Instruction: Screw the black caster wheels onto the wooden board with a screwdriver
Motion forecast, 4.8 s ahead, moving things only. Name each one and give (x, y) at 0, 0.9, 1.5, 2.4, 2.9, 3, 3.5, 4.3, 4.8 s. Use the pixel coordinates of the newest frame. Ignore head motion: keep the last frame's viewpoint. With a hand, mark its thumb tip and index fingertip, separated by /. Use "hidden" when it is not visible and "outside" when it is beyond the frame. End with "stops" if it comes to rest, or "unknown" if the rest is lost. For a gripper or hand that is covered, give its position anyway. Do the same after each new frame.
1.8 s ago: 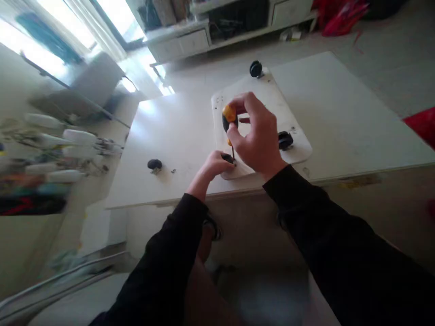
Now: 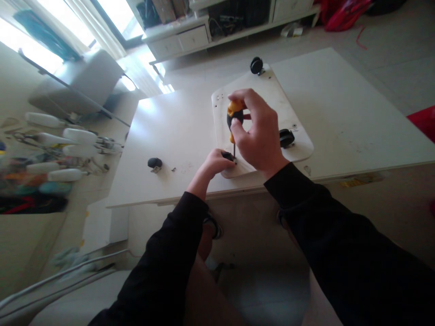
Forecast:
right hand: (228, 117)/(222, 103) (225, 116)/(224, 105) (225, 118)/(223, 105) (224, 121)/(227, 110) (220, 124)/(221, 111) (221, 122)/(226, 107) (223, 119)/(227, 106) stops

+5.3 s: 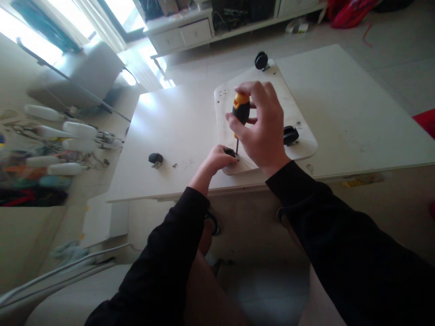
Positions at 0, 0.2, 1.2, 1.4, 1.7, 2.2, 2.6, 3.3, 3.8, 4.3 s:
yellow and black screwdriver: (240, 114) (240, 112) (242, 114) (243, 111) (243, 110) (256, 103) (265, 99) (273, 103) (266, 114) (270, 113)
left hand: (239, 162)/(238, 159) (239, 163)/(238, 157) (238, 162)/(238, 159) (238, 162)/(238, 159) (237, 162)/(238, 159) (237, 156)/(236, 156) (236, 152)/(236, 156) (189, 153)/(189, 154) (189, 159)/(191, 152) (231, 176)/(232, 162)
right hand: (229, 112)/(232, 91) (232, 110)/(232, 89) (232, 114)/(239, 100) (241, 113)/(239, 95) (240, 113)/(237, 93) (257, 115)/(256, 82) (266, 108)/(269, 78) (272, 106)/(284, 80) (268, 114)/(281, 90) (270, 115)/(294, 90)

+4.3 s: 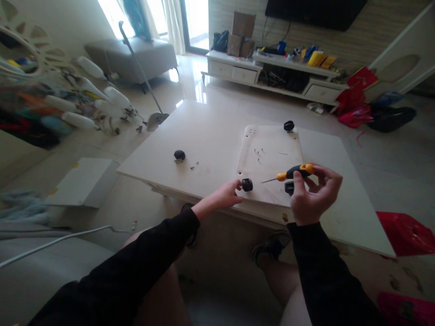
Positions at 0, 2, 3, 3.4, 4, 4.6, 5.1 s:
yellow and black screwdriver: (292, 173) (238, 159) (240, 158) (243, 156) (250, 159) (247, 157) (241, 156)
left hand: (241, 199)/(244, 189) (279, 256)/(287, 246) (257, 211)/(259, 214) (242, 167)/(247, 160) (248, 168)/(250, 160) (248, 166)/(250, 155) (242, 164)/(245, 151)
right hand: (292, 174)/(312, 168) (240, 164)/(244, 151) (237, 163)/(247, 151) (242, 162)/(249, 149) (242, 163)/(252, 147) (244, 163)/(254, 145) (239, 164)/(250, 150)

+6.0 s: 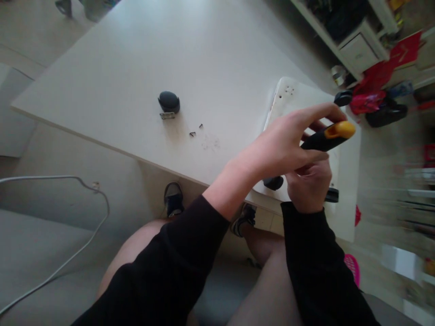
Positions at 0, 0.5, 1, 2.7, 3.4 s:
yellow and black screwdriver: (322, 140) (325, 139) (327, 138) (332, 141) (334, 140)
left hand: (314, 154)/(343, 133) (331, 156)/(343, 137) (325, 155)/(348, 135) (363, 154)/(352, 145) (341, 156)/(362, 152)
right hand: (278, 163)/(295, 152) (278, 164)/(293, 147) (280, 162)/(296, 147) (281, 167)/(289, 169) (280, 166)/(292, 156)

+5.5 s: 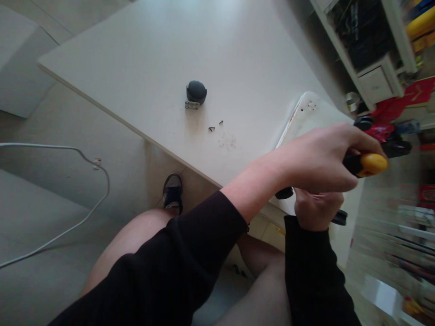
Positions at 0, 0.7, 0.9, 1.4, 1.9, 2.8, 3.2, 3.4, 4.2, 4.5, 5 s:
yellow and black screwdriver: (360, 165) (362, 158) (361, 158) (363, 157) (361, 158) (360, 159) (370, 160) (362, 158) (348, 148) (347, 153) (336, 151)
left hand: (351, 180)/(386, 176) (358, 175)/(381, 164) (367, 174)/(379, 161) (351, 174)/(381, 163) (370, 180)/(360, 154) (343, 174)/(369, 161) (357, 173)/(379, 162) (345, 173)/(373, 163) (356, 166)/(361, 151) (363, 169)/(357, 149) (304, 166)/(316, 157)

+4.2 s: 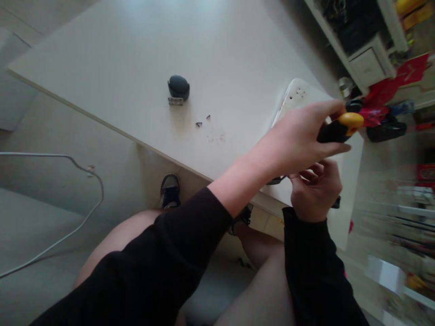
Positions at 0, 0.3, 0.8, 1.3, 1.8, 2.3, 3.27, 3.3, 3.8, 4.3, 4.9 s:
yellow and black screwdriver: (335, 130) (334, 135) (326, 136) (323, 136) (316, 142) (319, 139) (317, 137) (317, 137) (322, 138) (320, 135) (319, 148)
left hand: (343, 147)/(347, 132) (348, 150)/(342, 130) (293, 154)/(305, 143) (275, 155)/(280, 151) (274, 150)/(276, 147) (279, 150)/(282, 146) (300, 149)/(307, 142) (299, 149)/(307, 142) (318, 152)/(322, 142) (310, 153)/(325, 143) (302, 145)/(317, 129)
right hand: (286, 170)/(303, 159) (288, 164)/(304, 155) (286, 150)/(305, 147) (290, 153)/(307, 148) (283, 154)/(299, 151) (284, 151)/(302, 146) (283, 153)/(300, 145) (283, 153)/(300, 145) (281, 155)/(296, 144) (283, 157)/(296, 145) (287, 157)/(302, 153)

